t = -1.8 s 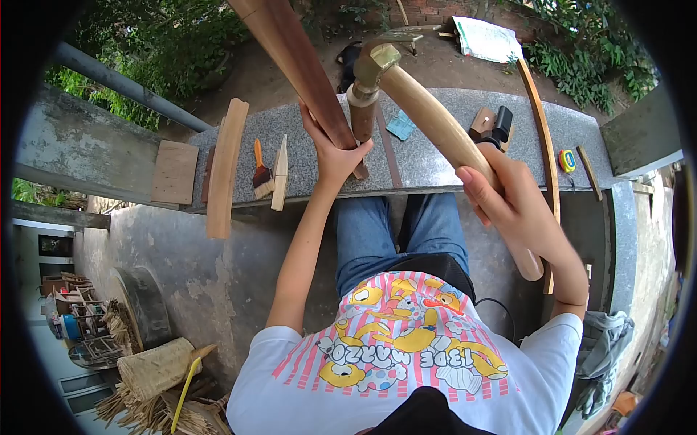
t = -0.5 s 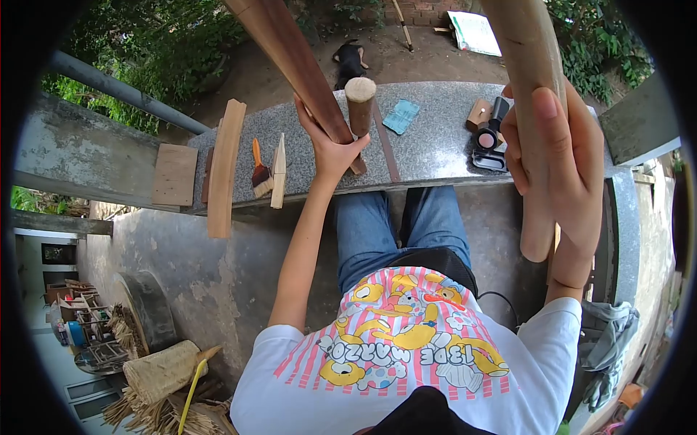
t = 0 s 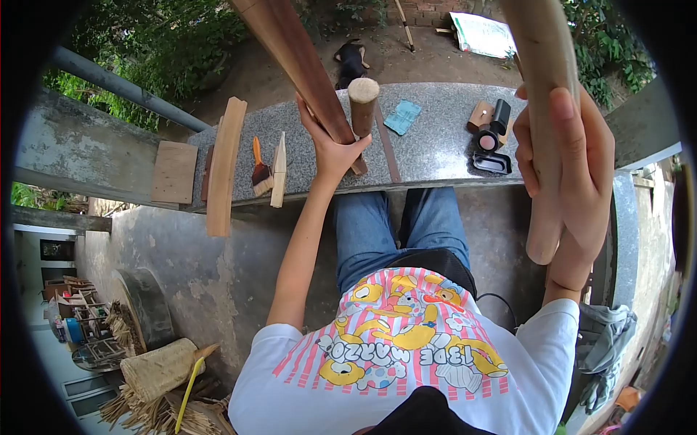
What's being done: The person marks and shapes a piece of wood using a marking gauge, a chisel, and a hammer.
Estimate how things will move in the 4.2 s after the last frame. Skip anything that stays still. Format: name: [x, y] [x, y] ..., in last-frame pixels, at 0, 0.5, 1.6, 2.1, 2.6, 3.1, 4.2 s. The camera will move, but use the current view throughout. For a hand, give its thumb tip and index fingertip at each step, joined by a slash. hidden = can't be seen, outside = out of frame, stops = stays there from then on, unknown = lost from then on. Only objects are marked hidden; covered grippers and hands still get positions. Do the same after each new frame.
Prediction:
claw hammer with pale wooden handle: [544, 65] [514, 72] [427, 131] [434, 154] stops
chisel with round wooden handle: [363, 120] [358, 118] [354, 119] [349, 125] [351, 156] [386, 131] [469, 171]
dark reddish-brown wooden beam: [306, 71] [303, 73] [278, 86] [252, 128] [255, 205] [266, 222] [280, 233]
left hand: [369, 137]/[297, 100] [366, 136]/[295, 101] [329, 114]/[306, 99] [313, 124]/[284, 103] [316, 186]/[270, 153] [308, 235]/[265, 184] [311, 261]/[263, 212]
right hand: [547, 93]/[513, 100] [521, 108]/[503, 122] [426, 143]/[436, 126] [357, 141]/[360, 90] [336, 175]/[335, 138] [400, 89]/[395, 84] [489, 110]/[463, 110]

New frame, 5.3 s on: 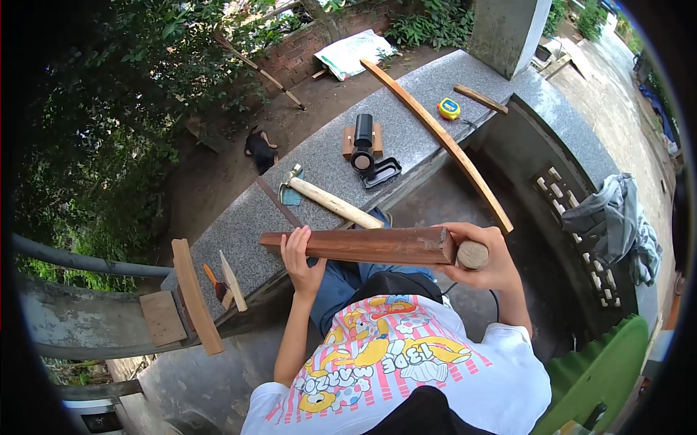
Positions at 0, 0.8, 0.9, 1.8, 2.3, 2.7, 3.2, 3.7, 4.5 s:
chisel with round wooden handle: [469, 258] [515, 270] [517, 268] [454, 180] [454, 176] [454, 173] [453, 167] [279, 265] [330, 234]
dark reddish-brown wooden beam: [357, 245] [458, 179] [458, 184] [408, 124] [401, 121] stops
short rough wooden stick: [481, 99] [481, 99] [481, 99] [481, 99] [478, 98] [472, 92] [391, 156] [291, 307] [285, 301]
left hand: [322, 248]/[309, 230] [435, 161]/[456, 153] [436, 168]/[456, 158] [337, 257]/[343, 251] [294, 273]/[296, 265] [285, 291]/[287, 285] [293, 258]/[307, 248] [292, 320]/[298, 314] [307, 301]/[288, 294]
right hand: [442, 270]/[438, 229] [493, 265]/[507, 261] [494, 263]/[508, 260] [443, 177]/[458, 170] [502, 114]/[505, 100] [486, 109]/[491, 110] [436, 172]/[431, 162] [274, 273]/[257, 265] [330, 162]/[328, 179]

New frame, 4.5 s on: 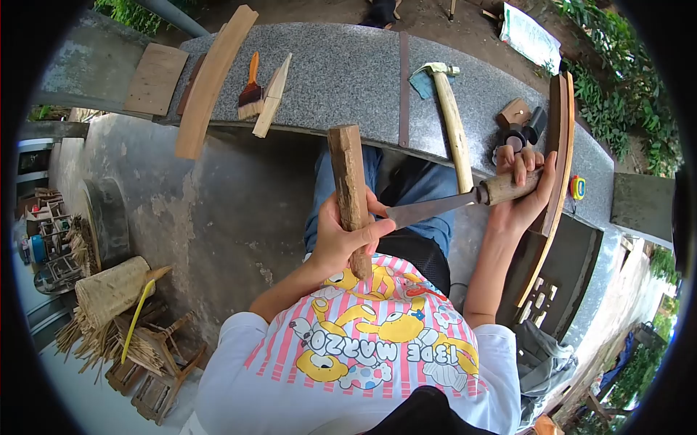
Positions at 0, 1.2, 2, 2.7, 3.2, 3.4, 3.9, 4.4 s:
chisel with round wooden handle: [477, 195] [424, 227] [440, 175] [425, 161] [422, 157] [423, 161] [420, 168] [395, 145]
short rough wooden stick: [352, 196] [334, 149] [356, 93] stops
long thin reddish-brown abrasive strip: [404, 89] [404, 89] [404, 89] [404, 89] [401, 83] [402, 83] [394, 88] [384, 95]
left hand: [386, 228]/[369, 197] [368, 160]/[349, 143] [395, 131]/[398, 109] [402, 154]/[406, 143] [402, 153]/[406, 142] [402, 153]/[406, 143] [362, 147]/[365, 137] [344, 141]/[348, 130]
right hand: [559, 160]/[542, 165] [439, 245]/[421, 235] [442, 199]/[446, 169] [428, 182]/[430, 154] [426, 181]/[428, 152] [426, 185]/[428, 157] [426, 193]/[423, 165] [408, 167]/[397, 141]

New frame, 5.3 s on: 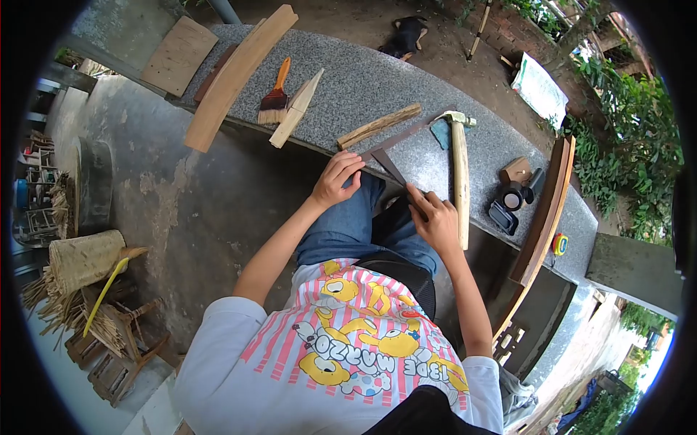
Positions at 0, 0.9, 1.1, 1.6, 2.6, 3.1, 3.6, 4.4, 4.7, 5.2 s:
right hand: [415, 207]/[412, 182] [419, 204]/[418, 179] [421, 202]/[420, 178] [416, 205]/[412, 181] [416, 201]/[415, 178] [419, 200]/[419, 176] [417, 206]/[414, 182] [430, 197]/[416, 186] [433, 191]/[413, 177] [406, 226]/[409, 176]

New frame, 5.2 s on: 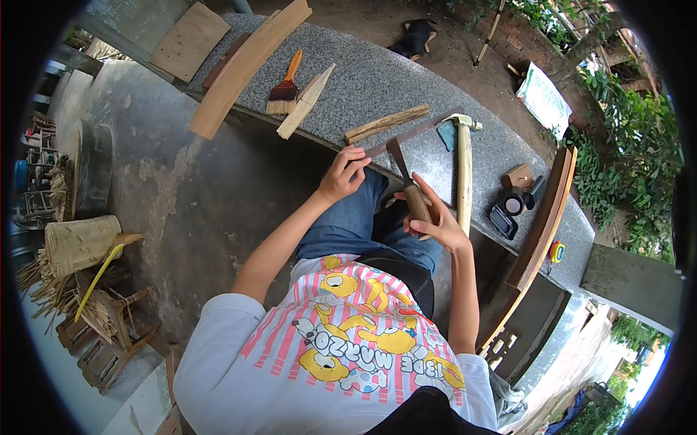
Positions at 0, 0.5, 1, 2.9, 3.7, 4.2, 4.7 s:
right hand: [410, 224]/[415, 175] [429, 192]/[415, 176] [432, 192]/[420, 177] [429, 195]/[415, 181] [431, 192]/[418, 178] [433, 191]/[419, 176] [429, 195]/[414, 182]

